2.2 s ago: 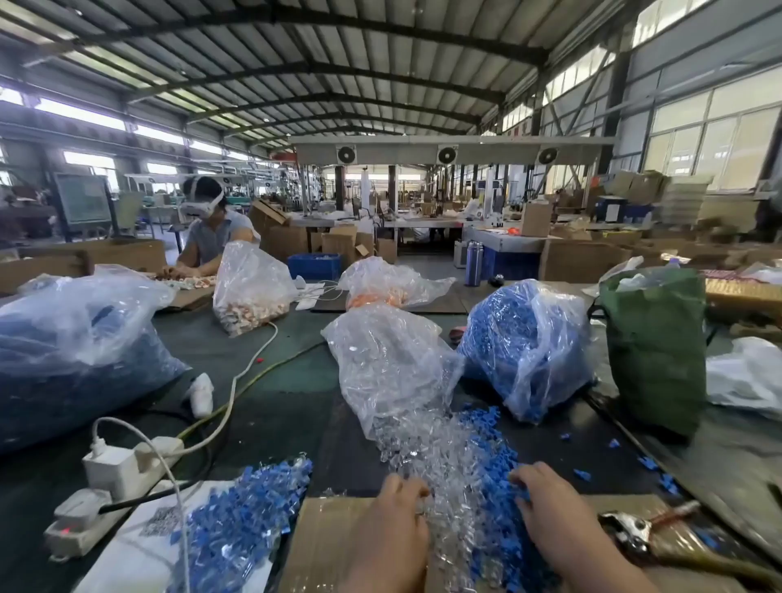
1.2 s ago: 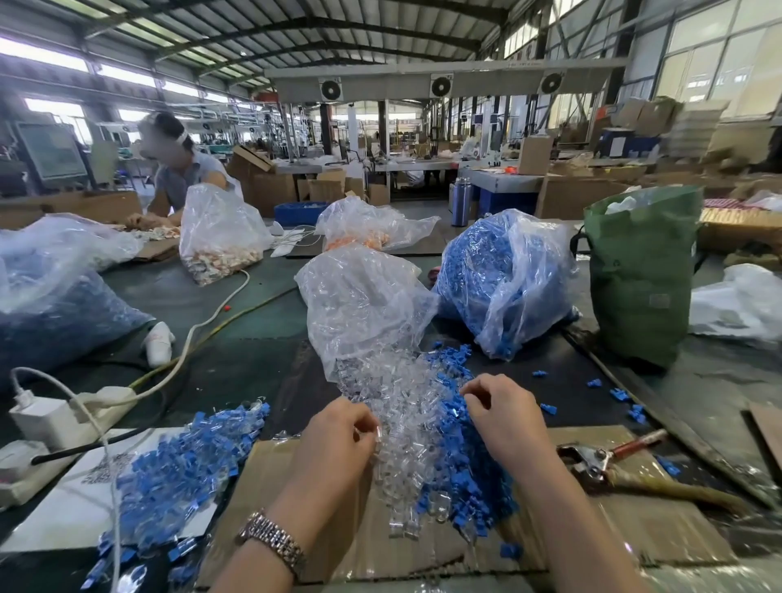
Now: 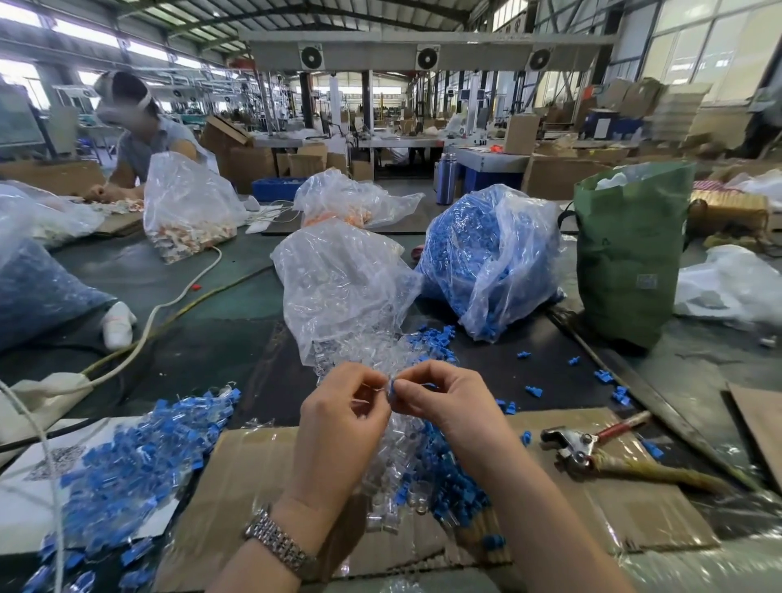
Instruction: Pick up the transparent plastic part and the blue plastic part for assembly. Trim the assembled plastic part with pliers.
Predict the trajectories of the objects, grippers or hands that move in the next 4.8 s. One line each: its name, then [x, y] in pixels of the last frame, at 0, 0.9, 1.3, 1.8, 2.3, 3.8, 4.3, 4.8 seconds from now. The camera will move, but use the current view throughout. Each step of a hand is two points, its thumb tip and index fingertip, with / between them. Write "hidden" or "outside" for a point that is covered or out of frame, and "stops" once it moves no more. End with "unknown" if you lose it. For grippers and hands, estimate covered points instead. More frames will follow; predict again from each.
red-handled pliers: [601, 454] [601, 454] [601, 454] [594, 454] [565, 390] [418, 458] [508, 412] [505, 421]
left hand: [385, 392]/[387, 389] [391, 404]/[396, 393] [389, 412]/[394, 401] [385, 405]/[389, 395] [383, 390]/[386, 378] [379, 394]/[380, 381] [294, 399]/[306, 389] [355, 434]/[351, 426]
right hand: [395, 386]/[393, 385] [399, 393]/[398, 396] [402, 393]/[397, 391] [614, 482]/[593, 441] [553, 390]/[558, 402] [411, 446]/[414, 454] [492, 417]/[525, 399] [490, 407]/[522, 390]

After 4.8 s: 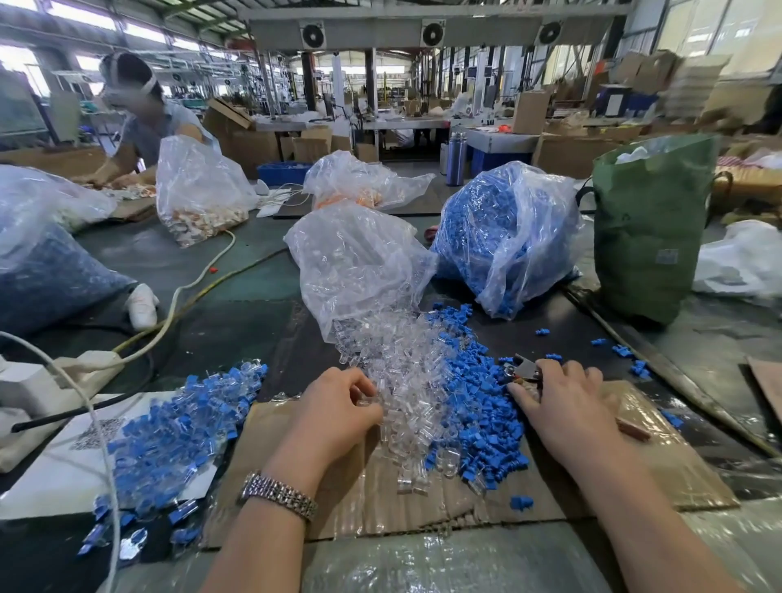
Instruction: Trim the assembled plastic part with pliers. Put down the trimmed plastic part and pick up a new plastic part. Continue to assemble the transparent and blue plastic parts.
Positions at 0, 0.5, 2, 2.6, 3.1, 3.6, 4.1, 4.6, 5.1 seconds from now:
red-handled pliers: [538, 385] [592, 419] [592, 419] [592, 419] [539, 385] [506, 363] [446, 390] [446, 384] [508, 377]
blue plastic part: hidden hidden [412, 356] [417, 371] [410, 362] [396, 351] [399, 353] [384, 345] hidden
transparent plastic part: hidden [386, 407] [409, 370] [411, 374] [402, 365] [391, 356] [393, 357] [381, 349] hidden
left hand: [380, 406]/[376, 398] [391, 402]/[382, 405] [401, 383]/[400, 369] [414, 386]/[417, 371] [405, 380]/[409, 363] [395, 369]/[401, 354] [398, 370]/[403, 352] [386, 357]/[388, 343] [370, 393]/[375, 386]
right hand: [510, 380]/[541, 364] [487, 376]/[476, 372] [421, 348]/[415, 348] [420, 369]/[421, 374] [520, 396]/[549, 370] [488, 382]/[500, 401] [423, 402]/[435, 424] [415, 385]/[442, 415] [481, 384]/[522, 382]

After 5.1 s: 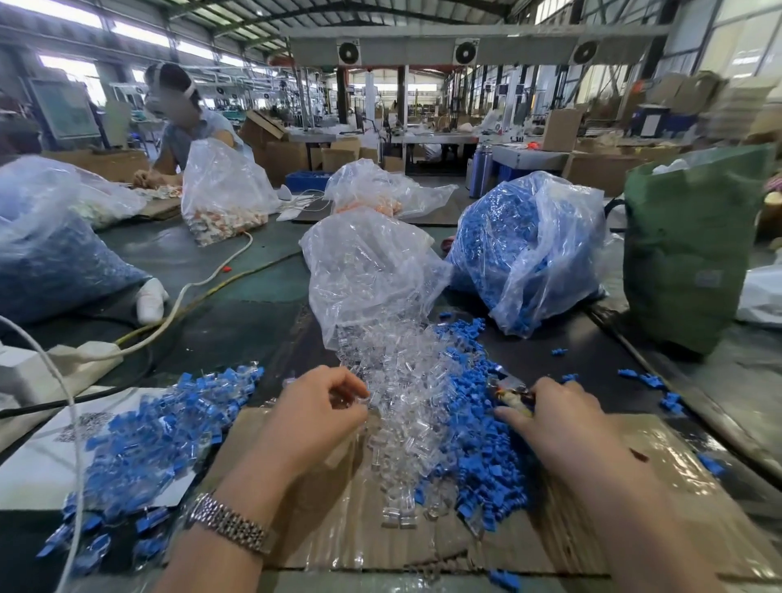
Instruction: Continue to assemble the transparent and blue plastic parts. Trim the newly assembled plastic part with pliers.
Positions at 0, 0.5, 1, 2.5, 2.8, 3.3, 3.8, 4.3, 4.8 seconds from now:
red-handled pliers: [518, 401] [610, 452] [610, 452] [610, 452] [520, 408] [505, 388] [442, 409] [451, 389] [516, 404]
blue plastic part: hidden hidden hidden [423, 393] [413, 383] [396, 359] [401, 365] [378, 357] hidden
transparent plastic part: hidden [372, 403] [394, 382] [417, 396] [404, 383] [390, 364] [396, 370] [374, 361] hidden
left hand: [365, 407]/[370, 399] [362, 405]/[376, 393] [386, 390]/[393, 378] [416, 408]/[426, 394] [407, 399]/[414, 386] [391, 376]/[399, 360] [396, 382]/[406, 365] [378, 371]/[378, 360] [383, 434]/[397, 418]
right hand: [488, 406]/[535, 407] [485, 412]/[487, 409] [483, 414]/[479, 417] [443, 381]/[444, 373] [504, 421]/[542, 419] [472, 393]/[469, 410] [410, 410]/[419, 444] [422, 387]/[438, 429] [493, 415]/[532, 412]

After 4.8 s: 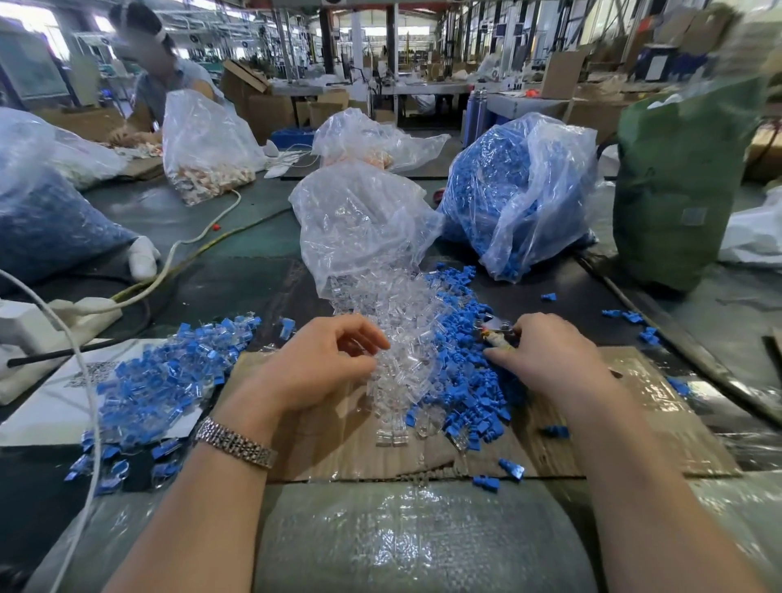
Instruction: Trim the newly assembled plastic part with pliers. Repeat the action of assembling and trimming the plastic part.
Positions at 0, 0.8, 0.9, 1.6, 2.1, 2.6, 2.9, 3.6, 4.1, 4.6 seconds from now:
red-handled pliers: [501, 339] [492, 328] [492, 328] [492, 328] [492, 328] [492, 328] [497, 338] [491, 313] [429, 333] [421, 335]
blue plastic part: hidden hidden hidden [449, 317] [416, 316] [410, 328] [403, 319] [391, 303] [389, 299] [380, 307]
transparent plastic part: hidden hidden hidden [392, 321] [398, 323] [402, 325] [393, 318] [385, 308] [384, 305] [376, 311]
left hand: [376, 367]/[388, 352] [386, 366]/[381, 363] [387, 369]/[381, 365] [387, 331]/[388, 323] [399, 338]/[399, 321] [401, 341]/[412, 322] [396, 333]/[403, 317] [383, 318]/[388, 304] [381, 315]/[386, 297] [387, 319]/[390, 303]
right hand: [480, 350]/[517, 347] [479, 384]/[475, 368] [471, 385]/[472, 367] [452, 321]/[453, 320] [428, 318]/[426, 315] [415, 329]/[415, 326] [480, 351]/[515, 330] [480, 330]/[483, 331] [422, 351]/[414, 368] [394, 330]/[412, 376]

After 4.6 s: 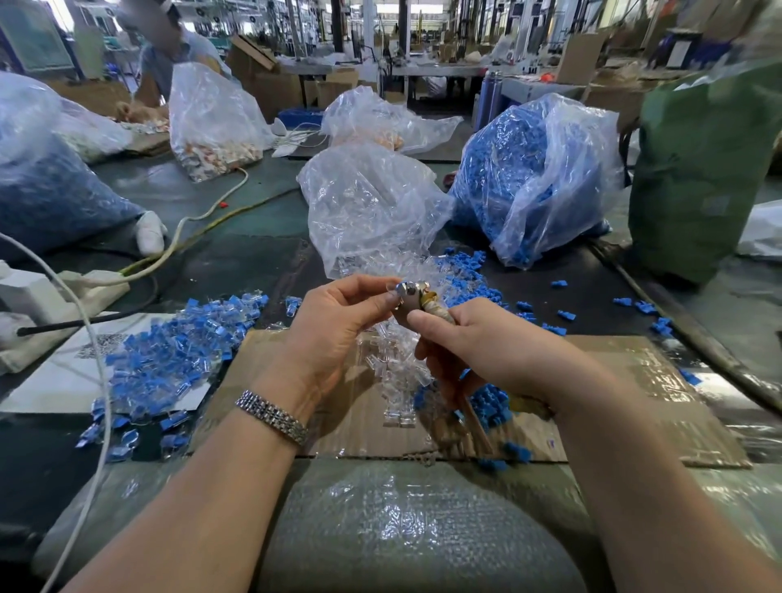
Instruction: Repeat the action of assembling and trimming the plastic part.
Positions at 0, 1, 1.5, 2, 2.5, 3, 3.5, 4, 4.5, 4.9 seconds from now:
red-handled pliers: [435, 315] [515, 318] hidden hidden hidden [596, 366] [596, 366] [509, 327] [453, 322] [438, 321]
blue plastic part: hidden hidden hidden hidden hidden [424, 311] [426, 315] [416, 300] [393, 282] [397, 289]
transparent plastic part: hidden hidden [396, 315] [411, 307] [402, 304] [415, 315] [418, 317] [408, 304] [387, 288] [392, 294]
left hand: [400, 299]/[402, 284] [374, 360]/[379, 353] [394, 325]/[388, 313] [411, 322]/[399, 306] [408, 323]/[408, 302] [428, 333]/[424, 310] [419, 330]/[427, 312] [409, 320]/[413, 303] [391, 302]/[390, 285] [397, 306]/[398, 291]
right hand: [407, 311]/[422, 358] [491, 325]/[522, 316] [470, 351]/[473, 341] [482, 350]/[489, 343] [474, 335]/[473, 336] [429, 306]/[429, 304] [431, 305]/[430, 297] [501, 344]/[533, 341] [435, 343]/[440, 362] [407, 329]/[418, 361]

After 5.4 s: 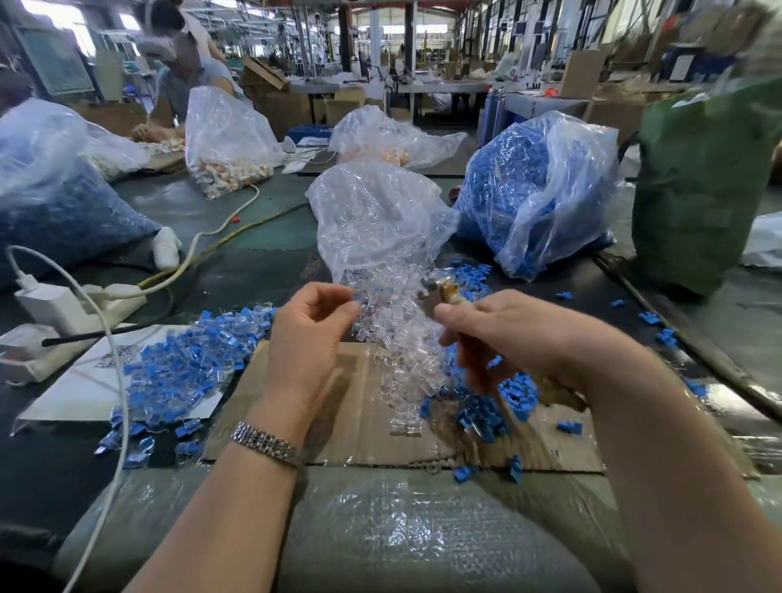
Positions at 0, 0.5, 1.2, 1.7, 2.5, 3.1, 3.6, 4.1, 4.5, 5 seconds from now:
red-handled pliers: [457, 312] [531, 336] [580, 363] [580, 363] [580, 363] [580, 363] [536, 327] [465, 338] [444, 338] [460, 322]
blue plastic part: [357, 296] [287, 344] [287, 344] [287, 344] [287, 344] [287, 344] [287, 344] [287, 344] [287, 344] hidden
blue plastic part: hidden hidden hidden hidden [419, 332] [419, 328] [404, 310] [399, 301] [404, 306] hidden
transparent plastic part: hidden hidden [386, 331] [418, 335] [409, 329] [408, 328] [399, 315] [394, 306] [399, 311] hidden
left hand: [361, 307]/[358, 299] [385, 359]/[385, 347] [378, 334]/[382, 327] [397, 347]/[413, 333] [412, 350]/[423, 334] [410, 341]/[421, 330] [399, 326]/[403, 313] [394, 317]/[399, 302] [401, 322]/[408, 306] [376, 310]/[373, 299]
right hand: [435, 307]/[447, 350] [507, 347]/[549, 351] [489, 360]/[485, 360] [435, 324]/[439, 322] [425, 332]/[424, 328] [473, 304]/[479, 296] [539, 338]/[560, 359] [460, 361]/[450, 369] [423, 349]/[432, 370] [432, 325]/[455, 349]

